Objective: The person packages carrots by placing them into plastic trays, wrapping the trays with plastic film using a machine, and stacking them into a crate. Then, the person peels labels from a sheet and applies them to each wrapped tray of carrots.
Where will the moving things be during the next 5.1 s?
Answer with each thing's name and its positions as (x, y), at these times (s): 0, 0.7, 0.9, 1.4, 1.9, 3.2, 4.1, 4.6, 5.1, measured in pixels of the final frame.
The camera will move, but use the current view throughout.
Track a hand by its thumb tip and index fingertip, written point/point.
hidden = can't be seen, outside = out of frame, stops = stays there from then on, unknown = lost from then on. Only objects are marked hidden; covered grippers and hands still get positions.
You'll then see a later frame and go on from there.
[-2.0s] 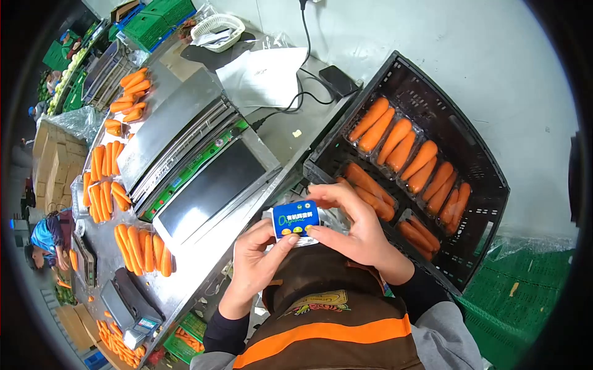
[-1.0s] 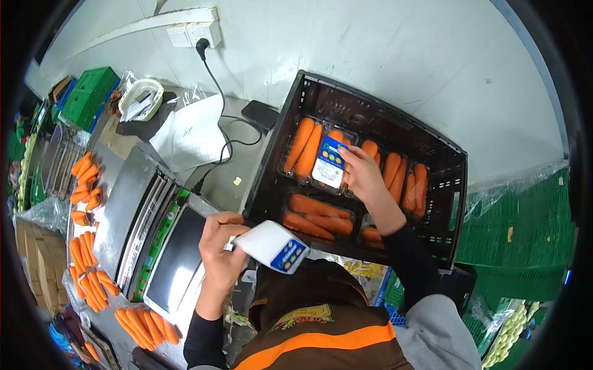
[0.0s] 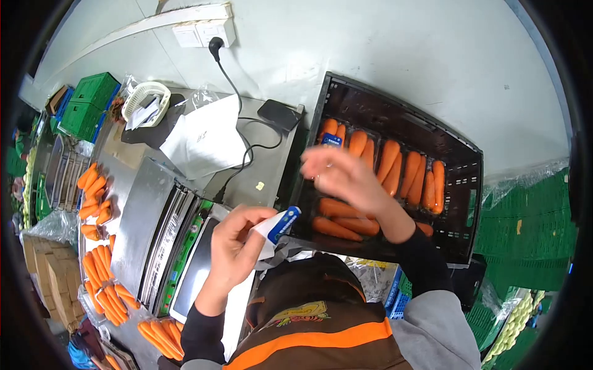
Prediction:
strip of blue labels on white backing: (275, 228) (258, 311) (319, 330) (330, 252) (385, 254) (362, 254) (360, 248) (365, 269) (345, 281)
blue and white label: (284, 225) (367, 157) stops
blue and white label: hidden hidden hidden (340, 251) (429, 167) (393, 169) stops
blue and white label: hidden hidden hidden hidden (395, 262) (427, 176) (418, 180) stops
blue and white label: hidden hidden hidden hidden hidden hidden (366, 249) (441, 184) (441, 183)
left hand: (268, 228)/(269, 218) (263, 315)/(252, 311) outside (322, 236)/(326, 224) (337, 242)/(336, 240) (348, 261)/(344, 254) (353, 237)/(355, 234) (352, 285)/(350, 278) (329, 295)/(319, 288)
right hand: (317, 179)/(315, 156) (368, 150)/(370, 149) (366, 154)/(371, 147) (348, 242)/(344, 227) (431, 159)/(425, 157) (433, 167)/(433, 165) (385, 239)/(387, 230) (443, 175)/(446, 174) (435, 189)/(445, 181)

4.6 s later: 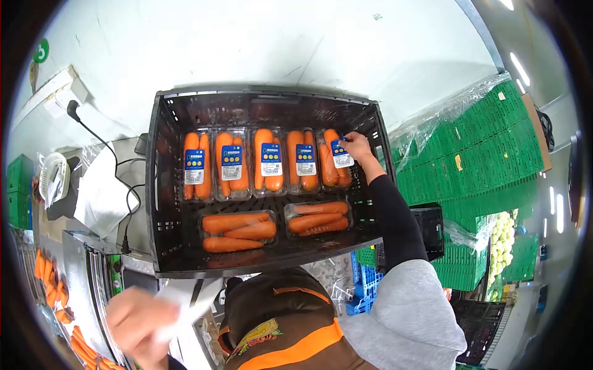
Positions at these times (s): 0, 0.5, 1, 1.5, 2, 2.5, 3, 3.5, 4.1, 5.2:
strip of blue labels on white backing: (185, 305) (173, 318) (187, 287) (197, 292) (205, 328) (229, 312) (227, 304) (217, 308) (228, 304) (202, 295)
blue and white label: hidden hidden (201, 281) (205, 279) (241, 235) stops
blue and white label: hidden hidden hidden hidden hidden (235, 308) (233, 297) (320, 208) (319, 221) (316, 221)
left hand: (172, 325)/(165, 318) (158, 334)/(146, 328) (177, 282)/(176, 279) (195, 295)/(190, 291) (201, 339)/(189, 338) (223, 325)/(214, 317) (217, 308)/(214, 298) (203, 316)/(199, 320) (229, 309)/(224, 309) (198, 288)/(197, 289)
right hand: (339, 143)/(344, 140) (330, 163)/(340, 149) (204, 273)/(190, 259) (202, 248)/(197, 243) (237, 233)/(224, 229) (243, 211)/(243, 203) (241, 273)/(219, 262) (308, 198)/(302, 193) (320, 224)/(315, 214) (201, 287)/(200, 280)

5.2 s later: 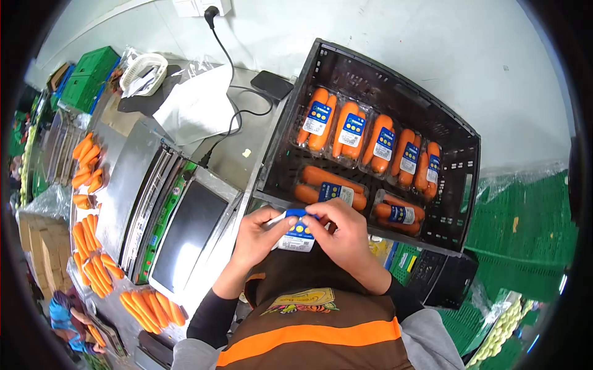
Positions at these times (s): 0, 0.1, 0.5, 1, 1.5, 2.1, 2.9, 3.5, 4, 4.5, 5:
strip of blue labels on white backing: (295, 231) (293, 226) (293, 219) (300, 215) (300, 215) (300, 215) (300, 215) hidden hidden hidden hidden
sheet of small green stickers: (197, 106) (197, 106) (197, 106) (197, 106) (203, 109) (152, 75) (182, 151) (280, 178) (306, 205) (307, 208) (301, 229)
left hand: (293, 223)/(287, 225) (292, 214)/(288, 222) (288, 208)/(286, 221) (190, 154)/(195, 151) (175, 114)/(173, 114) (140, 74)/(134, 74) (126, 117)/(114, 68) (206, 137)/(211, 105) (207, 129)/(204, 115) (276, 161)/(270, 145) (264, 181)/(267, 169)
right hand: (309, 220)/(313, 213) (308, 212)/(314, 205) (300, 224)/(303, 202) (356, 196)/(348, 196) (348, 188)/(347, 195) (303, 144)/(306, 137) (200, 140)/(208, 109) (386, 199)/(410, 158) (415, 232)/(410, 236) (368, 225)/(388, 219) (373, 252)/(389, 220)

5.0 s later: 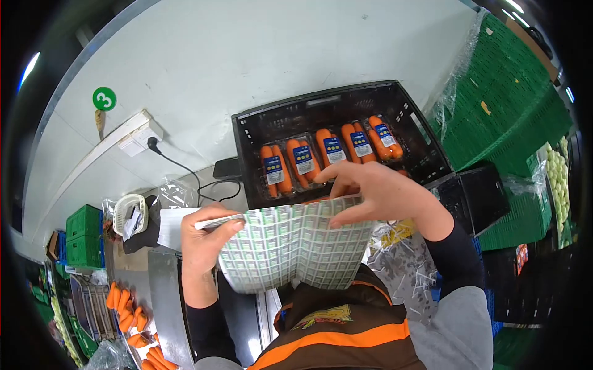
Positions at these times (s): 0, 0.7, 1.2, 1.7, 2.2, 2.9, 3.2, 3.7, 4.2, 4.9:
sheet of small green stickers: (292, 243) (303, 232) (277, 229) (275, 224) (288, 199) (288, 188) (287, 185) (280, 191) (275, 204) (253, 215)
left hand: (243, 226)/(240, 218) (229, 227)/(223, 222) (199, 217)/(198, 213) (225, 176)/(224, 172) (257, 149)/(257, 148) (247, 160)/(244, 163) (248, 159)/(245, 161) (245, 162)/(244, 161) (241, 163)/(241, 162) (214, 176)/(215, 177)
right hand: (335, 222)/(333, 196) (371, 208)/(367, 198) (344, 196)/(347, 202) (351, 182)/(350, 153) (347, 169)/(348, 165) (380, 126)/(384, 122) (380, 126)/(384, 116) (359, 133)/(364, 127) (302, 154)/(299, 145) (305, 136)/(305, 134)

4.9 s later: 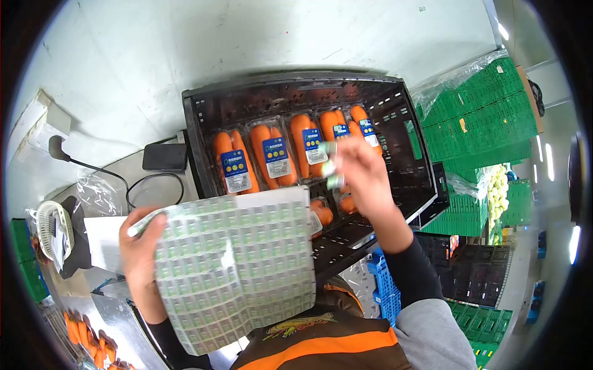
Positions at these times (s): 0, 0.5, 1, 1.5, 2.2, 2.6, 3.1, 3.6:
sheet of small green stickers: (234, 268) (161, 274) (165, 274) (180, 285) (201, 307) (170, 296) (130, 252) (137, 247)
left hand: (163, 218)/(162, 214) (88, 261)/(99, 251) (88, 265)/(99, 253) (101, 265)/(107, 263) (119, 291)/(118, 285) (93, 294)/(97, 285) (100, 297)/(90, 297) (137, 349)/(129, 342)
right hand: (330, 166)/(328, 160) (307, 131)/(314, 133) (266, 144)/(274, 137) (223, 154)/(229, 142) (168, 279)/(160, 262) (226, 260)/(224, 254) (295, 240)/(295, 235) (309, 209)/(305, 196)

